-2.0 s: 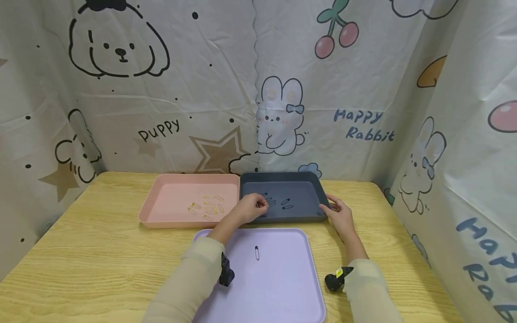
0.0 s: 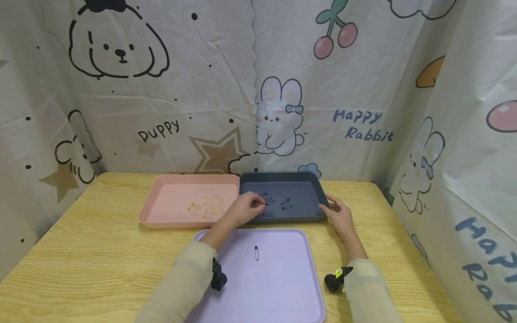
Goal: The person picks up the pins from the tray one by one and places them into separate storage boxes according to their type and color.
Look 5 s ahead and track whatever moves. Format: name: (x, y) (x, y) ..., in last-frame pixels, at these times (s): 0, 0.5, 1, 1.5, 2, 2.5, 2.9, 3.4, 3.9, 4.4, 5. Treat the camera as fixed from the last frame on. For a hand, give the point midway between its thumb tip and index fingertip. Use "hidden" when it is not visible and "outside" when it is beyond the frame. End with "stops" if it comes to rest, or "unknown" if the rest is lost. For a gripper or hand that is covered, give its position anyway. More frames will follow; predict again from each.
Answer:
black safety pin: (257, 253) (257, 253) (257, 253) (257, 253) (257, 253) (256, 254) (257, 252) (257, 246) (260, 230) (265, 211) (269, 202)
left hand: (264, 206) (260, 211) (259, 219) (258, 234) (257, 245) (255, 248) (252, 248) (251, 244) (256, 230) (260, 212) (265, 204)

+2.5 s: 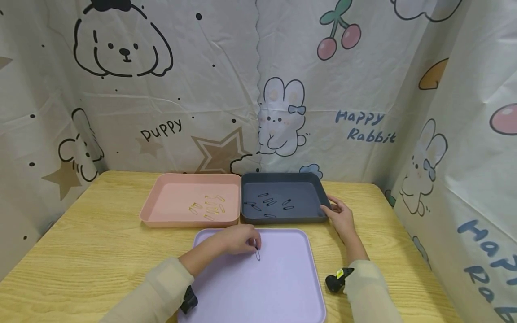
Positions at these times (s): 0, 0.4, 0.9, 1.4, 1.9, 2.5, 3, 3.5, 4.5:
black safety pin: (258, 254) (259, 252) (258, 246) (262, 230) (267, 211) (271, 202) (274, 203) (273, 205) (271, 207)
left hand: (256, 248) (254, 248) (252, 244) (257, 229) (262, 212) (266, 205) stops

